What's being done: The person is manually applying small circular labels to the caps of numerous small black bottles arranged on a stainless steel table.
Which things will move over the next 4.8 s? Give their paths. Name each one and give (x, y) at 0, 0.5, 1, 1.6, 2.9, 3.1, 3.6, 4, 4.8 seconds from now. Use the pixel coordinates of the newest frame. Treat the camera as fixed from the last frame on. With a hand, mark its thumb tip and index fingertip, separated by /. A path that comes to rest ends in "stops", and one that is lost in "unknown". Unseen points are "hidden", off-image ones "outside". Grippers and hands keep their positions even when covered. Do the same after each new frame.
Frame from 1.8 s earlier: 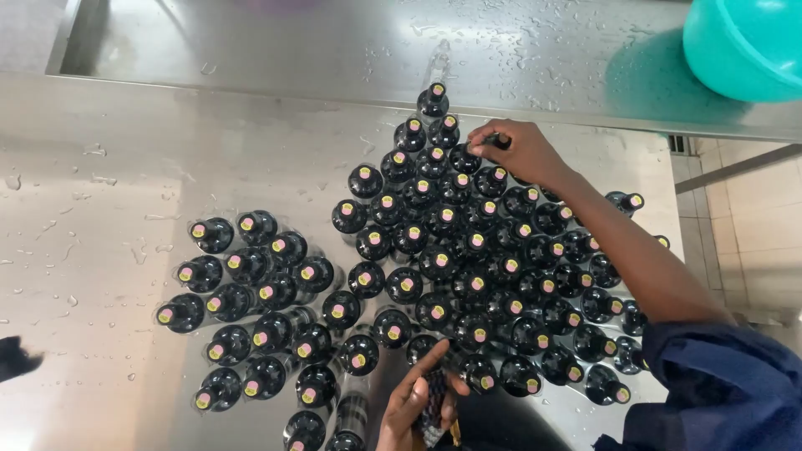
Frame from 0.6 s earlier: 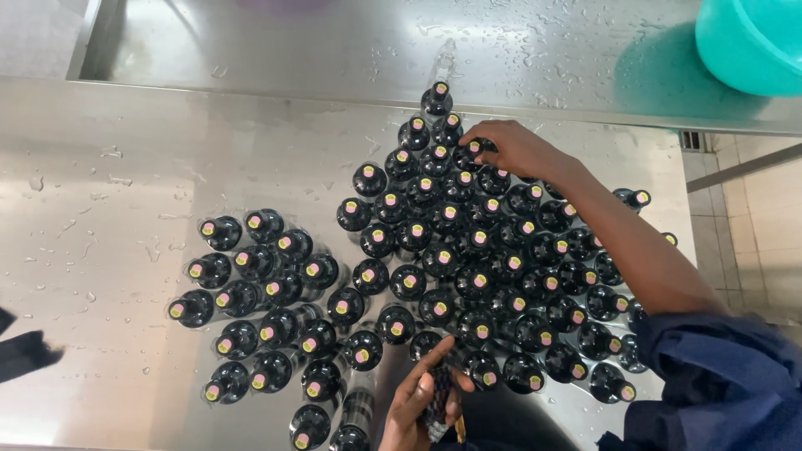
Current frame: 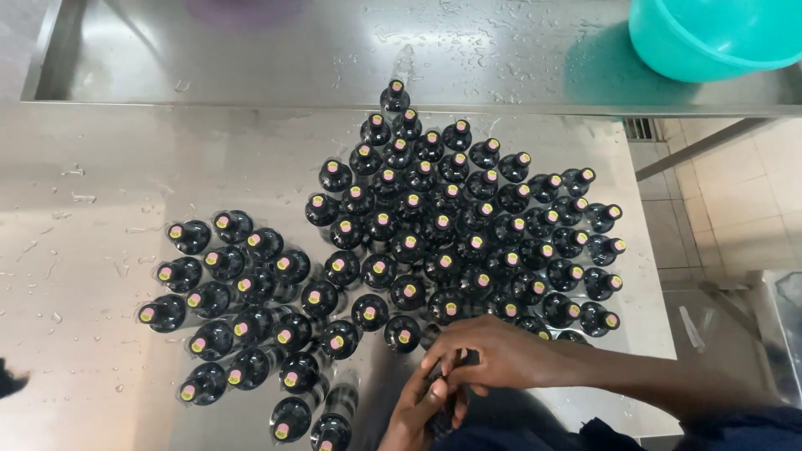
bundle of patterned plastic seal sleeves: (441, 407) (426, 406) (414, 386) (410, 385) (422, 386) (417, 383) (406, 381) (408, 379) (417, 386)
clear plastic seal sleeve: hidden (421, 172) (388, 127) (392, 146) (392, 145) (392, 145) hidden hidden hidden
clear plastic seal sleeve: hidden hidden hidden hidden (413, 336) (406, 201) (420, 164) (423, 166) (410, 168)
left hand: (445, 372)/(461, 353) (416, 378)/(432, 340) (403, 356)/(422, 324) (399, 358)/(420, 326) (413, 351)/(430, 320) (407, 350)/(423, 317) (394, 350)/(414, 320) (396, 348)/(417, 319) (406, 355)/(425, 322)
right hand: (443, 381)/(422, 366) (427, 166)/(423, 158) (396, 129)/(397, 122) (402, 147)/(399, 146) (420, 337)/(401, 325) (421, 203)/(413, 200) (428, 166)/(421, 165) (433, 178)/(429, 167) (405, 305)/(396, 300)

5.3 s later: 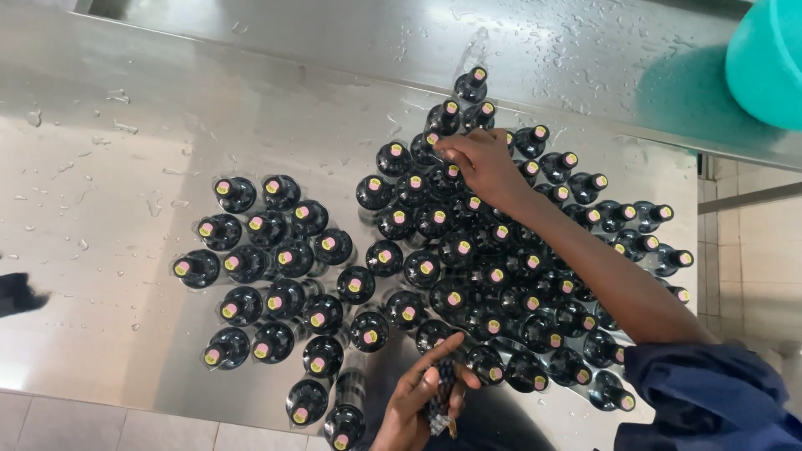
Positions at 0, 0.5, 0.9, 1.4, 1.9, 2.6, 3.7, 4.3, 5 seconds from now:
bundle of patterned plastic seal sleeves: (440, 398) (444, 402) (446, 402) (444, 405) (440, 400) (456, 408) (443, 397) (444, 398) (448, 429)
clear plastic seal sleeve: (442, 155) (453, 170) (452, 171) (447, 171) hidden hidden hidden hidden hidden
clear plastic seal sleeve: hidden hidden hidden hidden hidden (466, 338) (476, 204) (477, 203) hidden
left hand: (435, 364)/(458, 336) (438, 367)/(464, 337) (442, 366)/(465, 338) (442, 369)/(465, 340) (434, 366)/(446, 326) (453, 372)/(468, 337) (437, 365)/(450, 329) (439, 364)/(454, 326) (438, 394)/(457, 353)
right hand: (449, 153)/(436, 148) (454, 187)/(456, 166) (457, 185)/(441, 171) (467, 180)/(440, 174) (466, 191)/(440, 173) (473, 342)/(449, 322) (476, 206)/(480, 204) (477, 214)/(472, 206) (473, 223)/(452, 194)

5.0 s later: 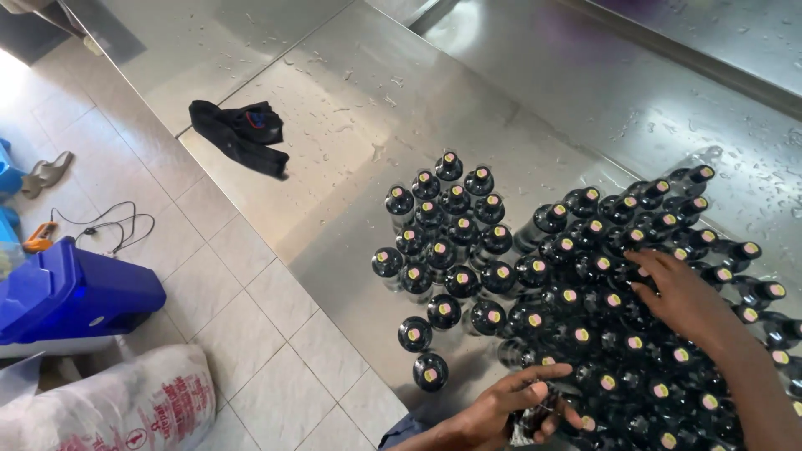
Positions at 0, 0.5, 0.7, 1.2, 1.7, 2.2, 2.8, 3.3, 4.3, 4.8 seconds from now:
bundle of patterned plastic seal sleeves: (531, 418) outside outside outside (548, 417) (554, 411) (551, 408) (552, 413) (550, 423) (573, 403)
clear plastic seal sleeve: hidden hidden outside (612, 442) (787, 228) (780, 227) (758, 246) (769, 244) stops
clear plastic seal sleeve: hidden hidden hidden hidden hidden hidden hidden hidden (702, 290) (599, 385)
left hand: (543, 380)/(570, 369) (562, 443)/(575, 403) outside (578, 449)/(599, 432) (564, 390)/(580, 377) (576, 383)/(587, 374) (570, 382)/(583, 373) (571, 385)/(583, 374) (565, 397)/(589, 385) (593, 367)/(616, 378)
right hand: (634, 287)/(625, 254) outside/(544, 435) outside (608, 437)/(597, 410) (795, 227)/(798, 219) (794, 227)/(778, 218) (746, 259)/(765, 252) (762, 273)/(787, 224) (736, 291)/(734, 277) (613, 379)/(589, 359)

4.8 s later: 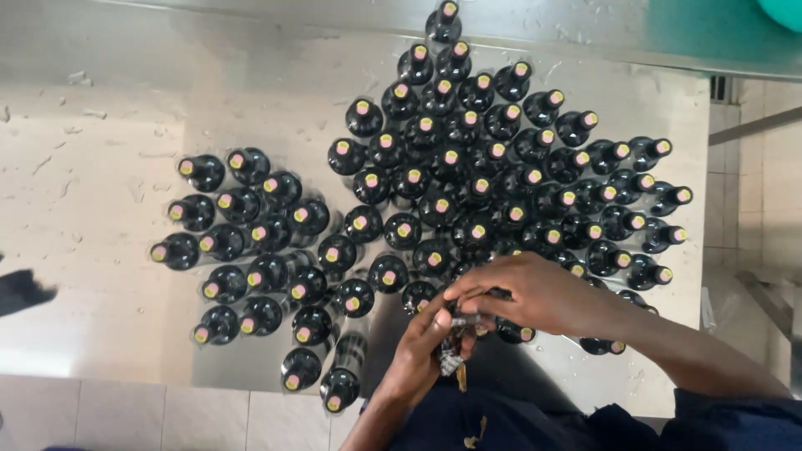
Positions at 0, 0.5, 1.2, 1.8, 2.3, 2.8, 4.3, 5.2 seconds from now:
bundle of patterned plastic seal sleeves: (451, 348) (444, 346) (443, 341) (438, 338) (443, 341) (446, 340) (432, 349) (435, 349)
clear plastic seal sleeve: (462, 316) (518, 98) (520, 84) (516, 98) (515, 111) (509, 110) hidden hidden
clear plastic seal sleeve: hidden hidden hidden hidden hidden hidden (492, 128) (499, 148)
left hand: (447, 309)/(476, 287) (440, 312)/(463, 288) (438, 306)/(462, 286) (433, 306)/(457, 287) (439, 308)/(461, 287) (439, 310)/(467, 295) (417, 318)/(449, 297) (421, 315)/(454, 295)
right hand: (468, 306)/(443, 296) (525, 88)/(518, 74) (527, 73)/(518, 70) (519, 89)/(512, 77) (515, 122)/(513, 116) (514, 126)/(494, 115) (497, 123)/(490, 112) (502, 164)/(501, 154)

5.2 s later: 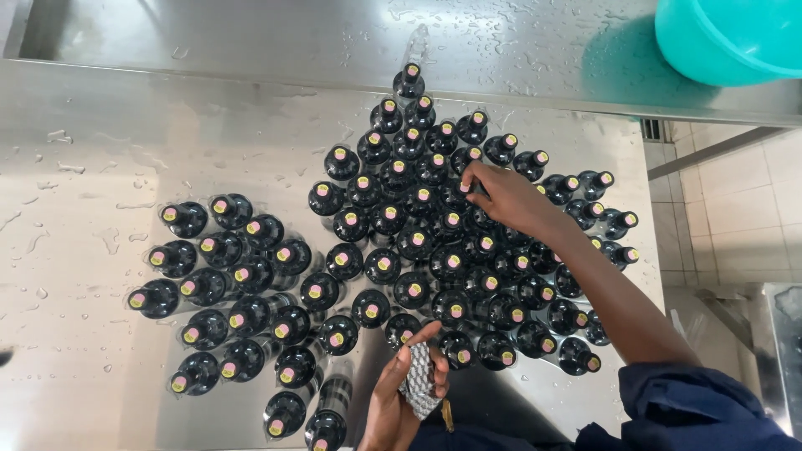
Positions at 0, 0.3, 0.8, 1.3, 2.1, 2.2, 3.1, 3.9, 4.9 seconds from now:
bundle of patterned plastic seal sleeves: (421, 380) (432, 388) (440, 399) (414, 382) (416, 385) (419, 384) outside (439, 393) (446, 394)
clear plastic seal sleeve: hidden hidden (449, 356) (448, 212) (453, 220) (451, 220) hidden hidden hidden
left hand: (405, 345)/(436, 325) (419, 356)/(447, 323) (440, 362)/(469, 358) (398, 346)/(433, 326) (400, 350)/(436, 329) (403, 350)/(439, 330) (471, 434)/(497, 391) (432, 362)/(462, 342) (436, 360)/(470, 344)
right hand: (470, 199)/(469, 190) (453, 336)/(440, 314) (456, 341)/(443, 330) (451, 212)/(441, 200) (458, 238)/(439, 214) (455, 234)/(438, 215) (471, 413)/(452, 402) (493, 234)/(480, 224) (493, 259)/(476, 227)

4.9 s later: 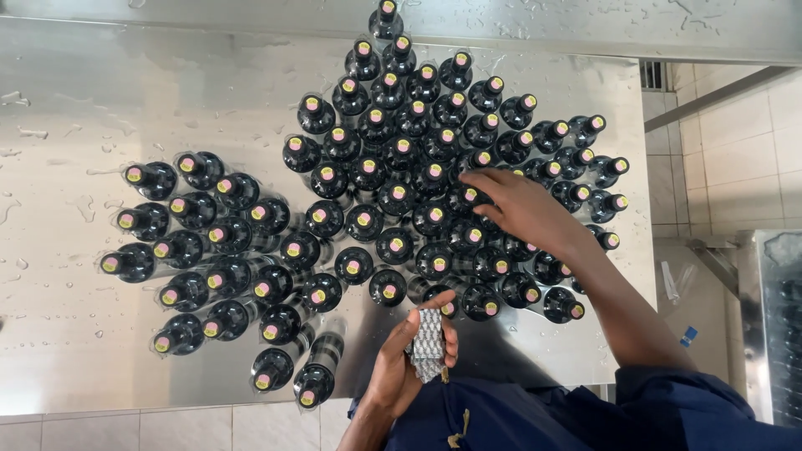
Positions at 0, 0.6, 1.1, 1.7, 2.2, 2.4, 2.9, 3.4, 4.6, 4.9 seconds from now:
bundle of patterned plastic seal sleeves: (427, 343) (451, 350) (433, 326) (428, 325) (428, 327) (429, 328) (445, 335) (447, 334) (433, 329) (436, 334)
clear plastic seal sleeve: hidden hidden (471, 193) (483, 154) (485, 158) (482, 158) hidden hidden hidden hidden
clear plastic seal sleeve: hidden hidden hidden hidden hidden hidden hidden (462, 269) (492, 118) hidden
left hand: (416, 310)/(452, 295) (457, 320)/(481, 318) (428, 294)/(457, 279) (418, 290)/(451, 276) (418, 293)/(451, 278) (420, 293)/(452, 278) (444, 295)/(474, 285) (443, 301)/(470, 279) (425, 295)/(452, 278) (428, 299)/(448, 273)
right hand: (478, 210)/(460, 178) (463, 343)/(440, 317) (482, 189)/(470, 180) (491, 146)/(474, 139) (485, 172)/(486, 151) (481, 173)/(461, 138) (449, 319)/(434, 302) (470, 266)/(455, 261) (492, 136)/(475, 100) (495, 132)/(485, 115)

